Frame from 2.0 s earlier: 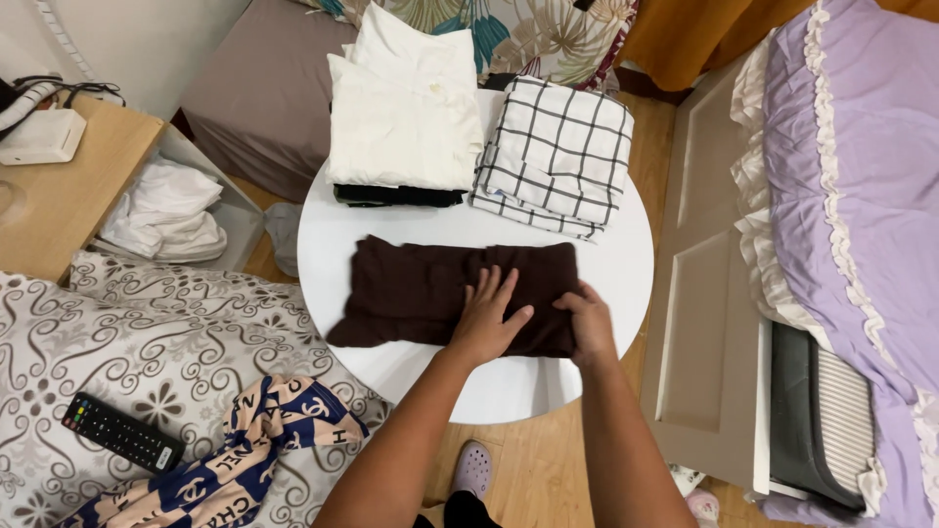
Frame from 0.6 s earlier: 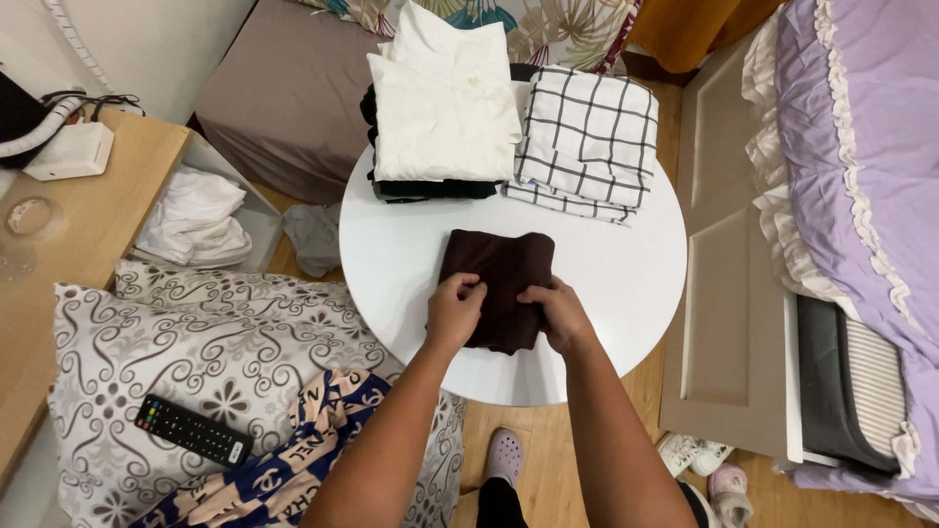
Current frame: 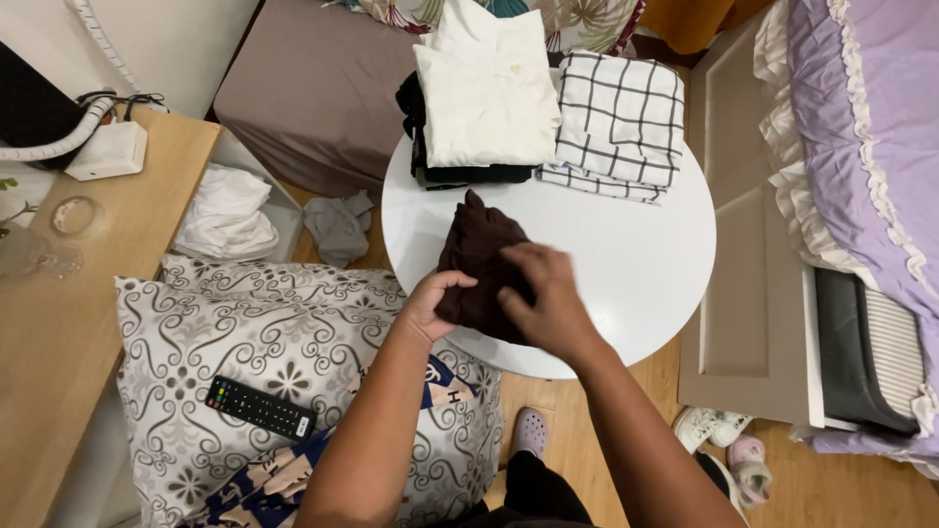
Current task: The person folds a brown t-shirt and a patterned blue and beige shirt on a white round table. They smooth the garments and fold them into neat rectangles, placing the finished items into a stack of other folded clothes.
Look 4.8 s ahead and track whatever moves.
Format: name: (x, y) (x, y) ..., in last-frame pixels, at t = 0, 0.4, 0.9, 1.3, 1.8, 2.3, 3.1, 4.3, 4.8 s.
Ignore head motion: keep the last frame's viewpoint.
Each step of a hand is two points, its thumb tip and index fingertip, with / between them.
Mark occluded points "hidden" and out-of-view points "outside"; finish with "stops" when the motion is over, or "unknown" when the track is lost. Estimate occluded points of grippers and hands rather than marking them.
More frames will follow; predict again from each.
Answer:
brown t-shirt: (484, 267) (527, 244) (504, 131) (479, 86) (472, 73) (471, 71) (471, 76) (475, 95) (475, 95)
left hand: (469, 280)/(485, 267) (496, 255)/(517, 227) (465, 116)/(415, 67) (447, 78)/(396, 25) (472, 78)/(466, 49) (470, 76)/(465, 50) (467, 77)/(457, 43) (444, 245)/(420, 201) (446, 301)/(422, 252)
right hand: (501, 311)/(494, 259) (583, 224)/(554, 227) (552, 121)/(571, 70) (519, 74)/(538, 30) (479, 83)/(473, 53) (476, 84)/(470, 54) (477, 97)/(473, 61) (470, 255)/(480, 205) (466, 312)/(481, 258)

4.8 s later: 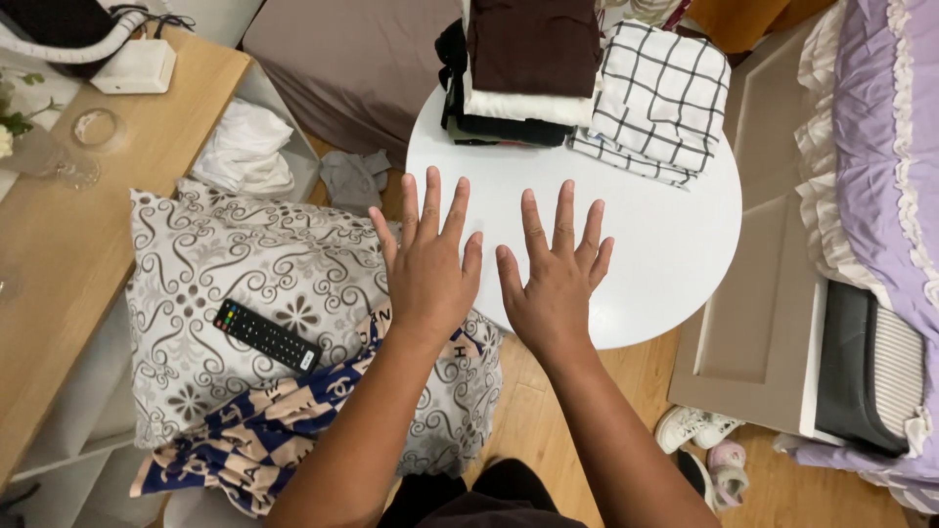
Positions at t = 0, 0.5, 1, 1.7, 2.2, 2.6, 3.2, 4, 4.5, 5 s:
blue and beige patterned shirt: (279, 418) (279, 418) (279, 418) (279, 418) (279, 418) (279, 418) (275, 454) (500, 400) (634, 302) (604, 195)
left hand: (479, 238)/(463, 182) (498, 375)/(476, 317) (480, 523)/(449, 459) outside/(207, 461) (272, 461)/(228, 408) (278, 457)/(249, 392) (249, 478)/(264, 424) (489, 432)/(440, 377) (593, 333)/(593, 292) (566, 223)/(563, 171)
right hand: (498, 253)/(524, 197) (515, 388)/(541, 325) outside/(535, 480) outside/(305, 485) (246, 489)/(285, 429) (260, 473)/(294, 413) (269, 503)/(294, 416) (508, 424)/(560, 400) (639, 337)/(714, 337) (635, 232)/(663, 213)

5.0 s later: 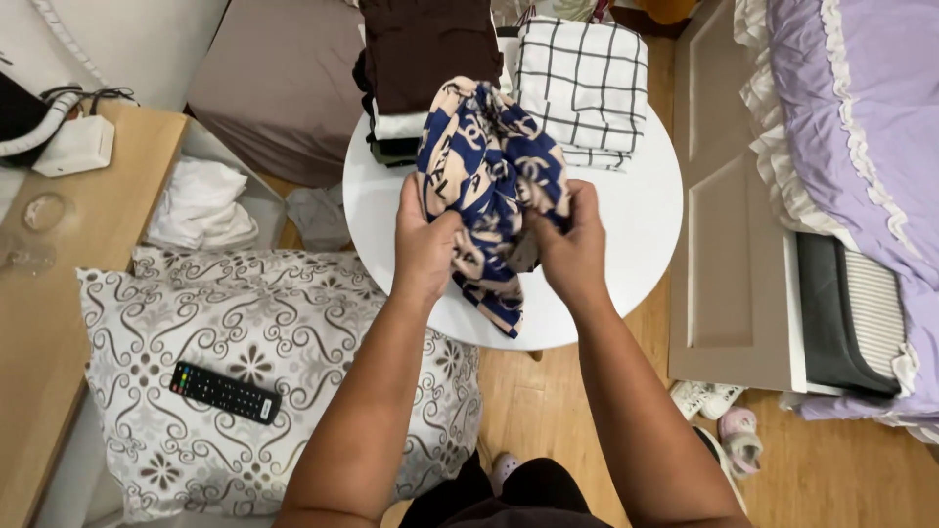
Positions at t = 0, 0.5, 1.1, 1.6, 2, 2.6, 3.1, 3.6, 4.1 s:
blue and beige patterned shirt: (489, 183) (542, 155) (527, 203) (523, 212) (525, 224) (511, 228) (524, 202) (578, 129) (524, 221)
left hand: (459, 218)/(446, 168) (388, 144)/(376, 139) (439, 234)/(413, 209) (489, 270)/(494, 248) (528, 264)/(507, 264) (507, 254)/(498, 218) (479, 230)/(465, 213) (470, 163)/(464, 122) (433, 257)/(429, 226)
right hand: (526, 214)/(548, 191) (688, 133)/(715, 122) (620, 230)/(617, 212) (587, 232)/(598, 217) (563, 261)/(595, 211) (540, 296)/(548, 256) (617, 163)/(606, 152) (745, 64)/(750, 21) (603, 284)/(571, 259)

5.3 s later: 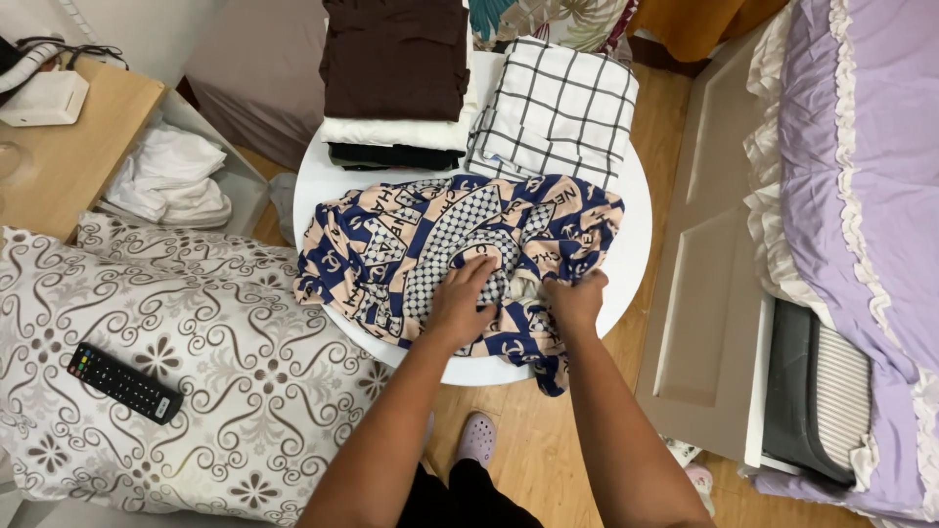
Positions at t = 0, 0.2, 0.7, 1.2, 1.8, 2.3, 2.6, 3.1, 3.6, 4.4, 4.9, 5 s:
blue and beige patterned shirt: (458, 261) (458, 264) (476, 266) (468, 255) (466, 268) (447, 241) (441, 244) (439, 252) (437, 261) (415, 248) (426, 260) (419, 259)
left hand: (499, 306)/(494, 258) (503, 322)/(482, 251) (512, 337)/(471, 259) (401, 197)/(392, 175) (378, 240)/(379, 223) (296, 163)/(289, 125) (336, 224)/(311, 191) (338, 281)/(335, 234) (317, 232)/(330, 212) (240, 158)/(238, 139) (401, 262)/(376, 214) (404, 268)/(372, 213)
right hand: (548, 281)/(591, 271) (552, 278)/(553, 275) (617, 230)/(651, 206) (435, 265)/(453, 208) (418, 285)/(440, 220) (412, 289)/(439, 217) (408, 291)/(439, 216) (404, 299)/(442, 226) (403, 311)/(439, 230) stops

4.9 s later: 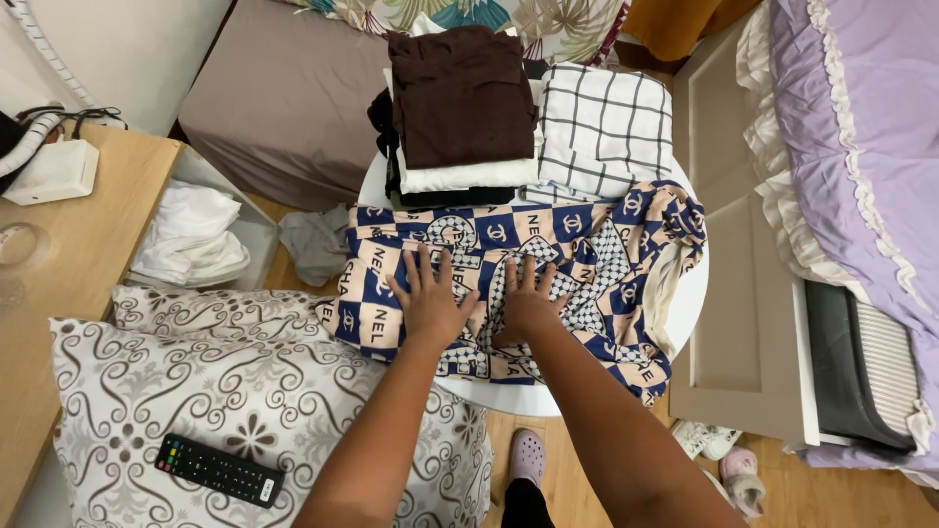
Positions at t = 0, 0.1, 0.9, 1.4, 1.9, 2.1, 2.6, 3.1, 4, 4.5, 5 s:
blue and beige patterned shirt: (502, 290) (496, 290) (519, 290) (528, 292) (539, 298) (561, 293) (555, 292) (543, 290) (542, 297) stops
left hand: (478, 296)/(443, 250) (484, 302)/(441, 249) (568, 267)/(554, 235) (573, 280)/(534, 217) (581, 283)/(537, 220) (582, 283)/(539, 220) (582, 281)/(532, 217) (625, 267)/(612, 239) (619, 300)/(601, 273) (488, 289)/(443, 262) (398, 266)/(394, 260)
right hand: (492, 347)/(513, 259) (491, 345)/(512, 260) (620, 270)/(664, 254) (631, 276)/(669, 262) (687, 215)/(691, 219) (760, 159)/(767, 156) (723, 218)/(743, 199) (659, 271)/(667, 255) (681, 279)/(705, 268) (526, 293)/(549, 253) (462, 281)/(461, 248)

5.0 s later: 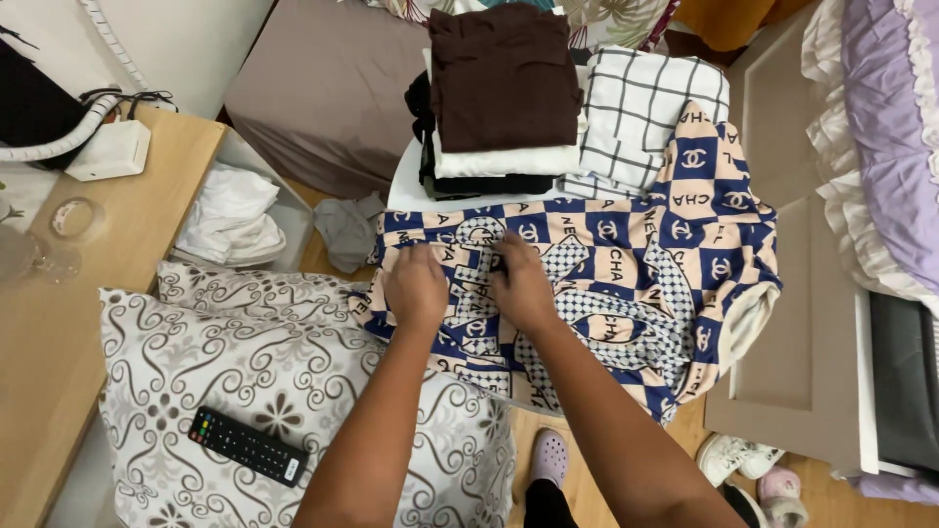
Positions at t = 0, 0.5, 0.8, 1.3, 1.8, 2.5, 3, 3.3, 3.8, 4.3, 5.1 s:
blue and beige patterned shirt: (575, 293) (573, 290) (565, 284) (560, 281) (559, 289) (575, 291) (582, 291) (582, 295) (578, 300) (582, 299) (597, 289)
left hand: (432, 257)/(428, 251) (399, 219)/(404, 217) (392, 193)/(396, 191) (432, 224)/(428, 211) (461, 243)/(436, 205) (575, 237)/(567, 213) (624, 231)/(599, 190) (612, 241)/(586, 204) (592, 250)/(558, 211) (584, 224)/(591, 185) (602, 201)/(593, 186)
right hand: (498, 276)/(498, 242) (445, 290)/(440, 250) (443, 285)/(436, 246) (446, 283)/(465, 236) (446, 299)/(470, 249) (709, 239)/(724, 226) (701, 249)/(736, 227) (675, 257)/(730, 233) (710, 250)/(773, 239) (713, 216)/(758, 206) (799, 159)/(801, 142)

